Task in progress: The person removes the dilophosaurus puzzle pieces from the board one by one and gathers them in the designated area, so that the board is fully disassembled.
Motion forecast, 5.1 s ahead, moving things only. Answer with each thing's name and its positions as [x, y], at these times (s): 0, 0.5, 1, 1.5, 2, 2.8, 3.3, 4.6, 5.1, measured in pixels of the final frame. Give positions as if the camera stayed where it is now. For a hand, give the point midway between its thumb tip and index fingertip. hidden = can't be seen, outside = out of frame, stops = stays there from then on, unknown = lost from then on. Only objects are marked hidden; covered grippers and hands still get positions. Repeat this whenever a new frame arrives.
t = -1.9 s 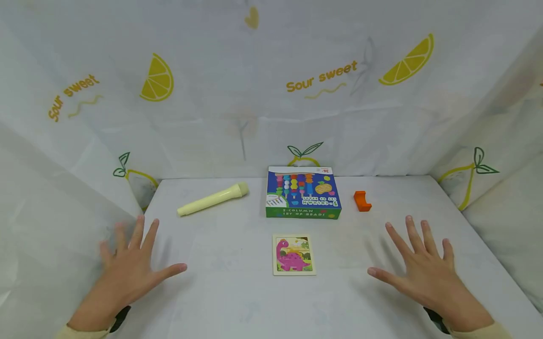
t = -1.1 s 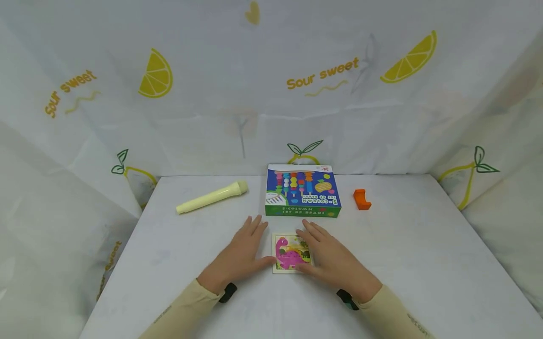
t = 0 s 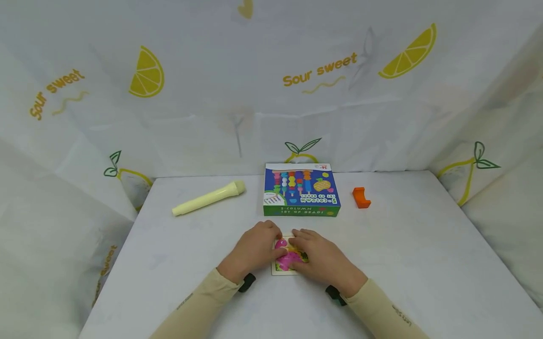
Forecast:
puzzle piece with pink dinosaur head: [281, 243] [281, 243] [282, 243] [281, 242] [282, 242] [206, 240] stops
left hand: [289, 248] [288, 246] [288, 246] [288, 243] [286, 239] [211, 235] [207, 234] [291, 244] [296, 246]

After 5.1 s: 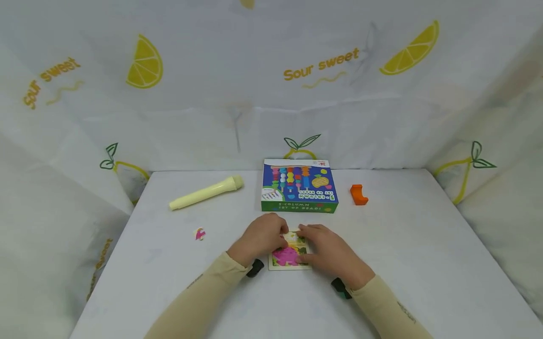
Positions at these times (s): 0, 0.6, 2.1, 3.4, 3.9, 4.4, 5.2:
pale cream puzzle piece: [290, 237] [290, 238] [267, 231] [220, 227] stops
left hand: [294, 242] [294, 241] [271, 229] [222, 224] [223, 221] [282, 233] [307, 241]

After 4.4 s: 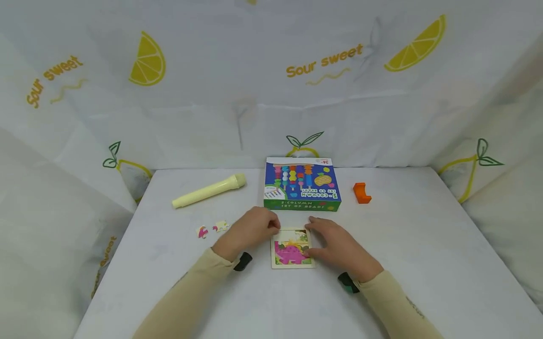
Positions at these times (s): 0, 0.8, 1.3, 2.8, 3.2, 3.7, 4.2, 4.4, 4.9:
cream and green foliage puzzle piece: [303, 235] [303, 235] [304, 237] [272, 230] [244, 224] [237, 224] stops
left hand: [284, 232] [310, 239] [309, 239] [277, 224] [249, 218] [243, 219] [244, 217] [264, 227] [285, 249]

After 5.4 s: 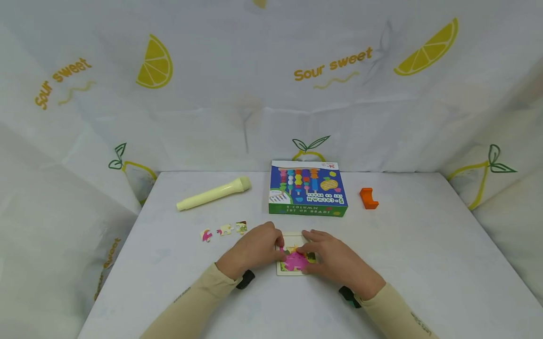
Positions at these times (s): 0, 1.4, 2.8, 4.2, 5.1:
pink and green dinosaur neck puzzle piece: [286, 252] [287, 251] [225, 253] hidden [211, 251]
left hand: [290, 255] [291, 254] [229, 251] [236, 243] [303, 252]

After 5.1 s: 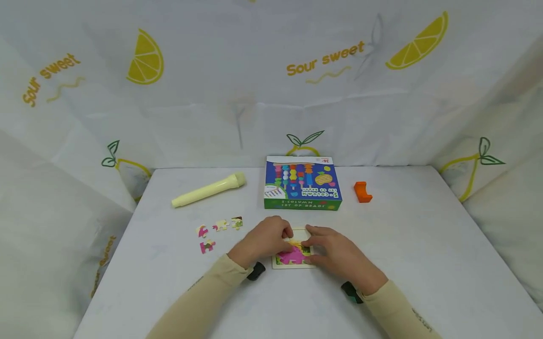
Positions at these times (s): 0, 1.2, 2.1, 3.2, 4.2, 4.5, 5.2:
pink and yellow puzzle piece: [294, 248] [292, 245] [226, 247] stops
left hand: [299, 246] [298, 237] [230, 239] [247, 235] [308, 249] [308, 249] [308, 243]

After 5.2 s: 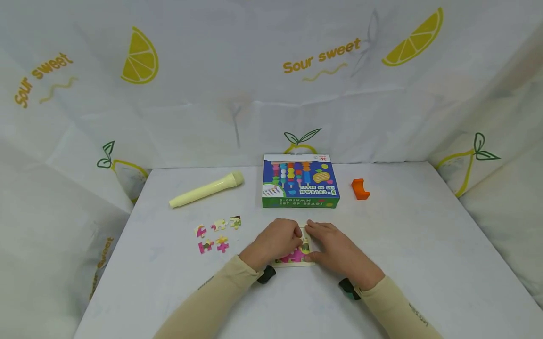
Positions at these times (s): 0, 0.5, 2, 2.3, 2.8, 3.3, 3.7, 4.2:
green and yellow puzzle piece: [305, 246] [304, 245] [237, 239] stops
left hand: [307, 241] [306, 240] [241, 235] [240, 234] [242, 233] [284, 247] [289, 254] [289, 256]

